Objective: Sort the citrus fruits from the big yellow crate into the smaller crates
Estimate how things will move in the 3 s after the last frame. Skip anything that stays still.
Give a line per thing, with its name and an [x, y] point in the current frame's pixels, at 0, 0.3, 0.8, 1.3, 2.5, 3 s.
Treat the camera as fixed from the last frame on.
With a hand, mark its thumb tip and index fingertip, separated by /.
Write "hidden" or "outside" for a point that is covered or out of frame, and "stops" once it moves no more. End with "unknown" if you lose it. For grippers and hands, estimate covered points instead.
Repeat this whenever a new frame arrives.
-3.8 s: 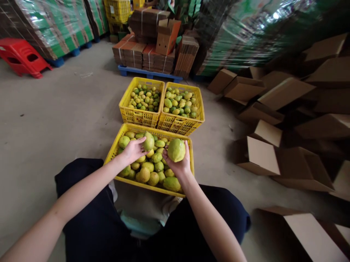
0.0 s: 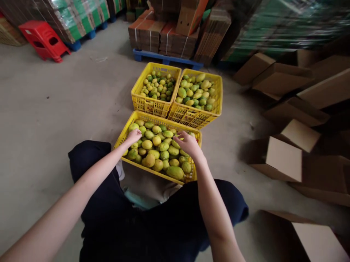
smooth yellow citrus fruit: [147, 145] [148, 144] [150, 124] [140, 126] [162, 130] [163, 135]
bumpy green citrus fruit: hidden hidden hidden hidden [186, 137] [178, 141]
left hand: [141, 135]/[141, 134] [150, 149]/[147, 144] [149, 135]/[152, 119] [139, 116]/[143, 117] [162, 140]/[161, 122] [163, 148]/[164, 127]
right hand: [171, 138]/[176, 136] [172, 139]/[178, 138] [175, 141]/[179, 139] [169, 151]/[165, 145] [196, 126]/[183, 130] [188, 132]/[176, 135]

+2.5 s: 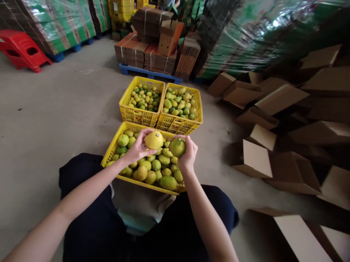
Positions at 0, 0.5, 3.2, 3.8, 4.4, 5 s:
smooth yellow citrus fruit: [154, 140] [155, 146] [151, 153] [163, 145] [163, 145] [165, 152]
bumpy green citrus fruit: [178, 147] [171, 151] hidden [147, 144] [148, 140] [148, 146]
left hand: [155, 151]/[152, 133] [156, 160]/[156, 138] [149, 142]/[151, 146] [154, 153]/[151, 138] [145, 136]/[149, 135] [148, 136]/[154, 136]
right hand: [186, 136]/[174, 139] [179, 142]/[168, 145] [143, 155]/[148, 148] [155, 150]/[162, 139] [161, 146]/[164, 142] [168, 142]/[163, 144]

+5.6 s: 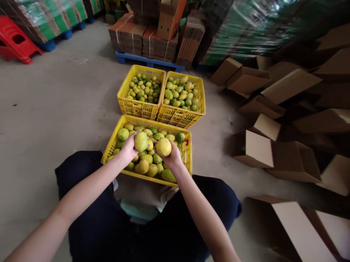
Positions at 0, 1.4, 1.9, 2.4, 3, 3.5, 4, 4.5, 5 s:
smooth yellow citrus fruit: [164, 147] [167, 140] [166, 137] [163, 147] [163, 149] [164, 161] [163, 151] [160, 150] [168, 141]
bumpy green citrus fruit: [141, 141] [150, 138] [149, 132] [145, 140] [143, 138] [142, 160] [138, 137] [140, 137] [150, 134]
left hand: [139, 131]/[142, 128] [155, 144]/[155, 131] [146, 130]/[146, 126] [146, 130]/[149, 137] [140, 125]/[151, 129] [151, 147]/[151, 155] [138, 128]/[145, 130] [137, 131]/[146, 134] [155, 143]/[151, 127]
right hand: [168, 138]/[162, 139] [161, 146]/[169, 134] [168, 142]/[170, 133] [166, 138]/[160, 141] [168, 136]/[160, 139] [165, 146]/[158, 153] [170, 140]/[159, 143] [165, 145]/[154, 148] [159, 144]/[172, 135]

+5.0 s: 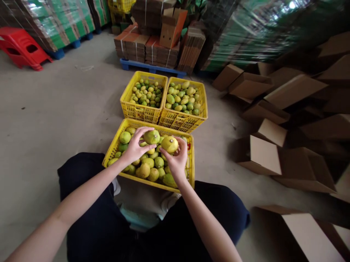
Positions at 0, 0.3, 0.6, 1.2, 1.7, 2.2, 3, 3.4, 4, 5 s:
smooth yellow citrus fruit: [170, 145] [169, 144] [168, 144] [161, 153] [166, 152] [166, 153] [167, 146] [166, 148] [166, 151] [169, 151]
bumpy green citrus fruit: [151, 137] [154, 141] [152, 138] [147, 146] [150, 145] [148, 148] [151, 143] [151, 148] [152, 142] [147, 142]
left hand: [156, 146]/[152, 131] [157, 149]/[154, 134] [152, 141]/[151, 130] [155, 145]/[150, 142] [158, 152]/[155, 139] [149, 137]/[153, 146] [152, 144]/[150, 135] [154, 141]/[157, 141] [149, 133]/[155, 136] [144, 135]/[152, 139]
right hand: [160, 148]/[173, 139] [161, 149]/[172, 138] [162, 149]/[173, 139] [153, 153]/[159, 147] [155, 154]/[164, 145] [172, 141]/[166, 147] [164, 150]/[169, 140] [167, 145]/[166, 144] [171, 144]/[164, 142] [174, 143]/[164, 144]

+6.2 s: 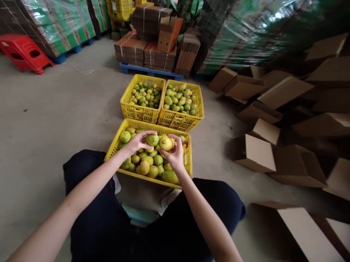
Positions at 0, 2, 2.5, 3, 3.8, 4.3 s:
smooth yellow citrus fruit: [166, 143] [164, 149] [164, 154] hidden hidden hidden
left hand: [152, 149]/[155, 135] [140, 155]/[141, 154] [137, 164]/[138, 162] [136, 163]/[136, 160] [131, 169]/[132, 157] [137, 115]/[151, 117]
right hand: [158, 151]/[170, 139] [167, 139]/[161, 143] [162, 143]/[161, 145] [171, 144]/[173, 143] [164, 159]/[166, 154] [164, 164]/[166, 157]

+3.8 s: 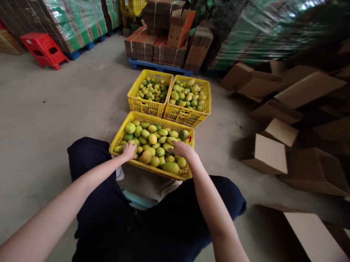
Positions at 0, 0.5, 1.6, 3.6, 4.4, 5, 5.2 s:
bumpy pale yellow citrus fruit: hidden [148, 110] [134, 115] [151, 132] [156, 129] [156, 116] [152, 120]
round yellow-green citrus fruit: hidden hidden [154, 138] [163, 136] [168, 134] [171, 121] [166, 122]
left hand: [135, 157]/[136, 146] [141, 100]/[155, 105] [136, 102]/[139, 106] [150, 120]/[154, 126] [157, 120]/[158, 124] [157, 121]/[153, 108] [151, 114]/[153, 111]
right hand: [167, 150]/[169, 145] [166, 153]/[169, 148] [149, 140]/[154, 137] [162, 127]/[162, 129] [168, 124]/[168, 129] [166, 126]/[176, 118] [166, 126]/[171, 118]

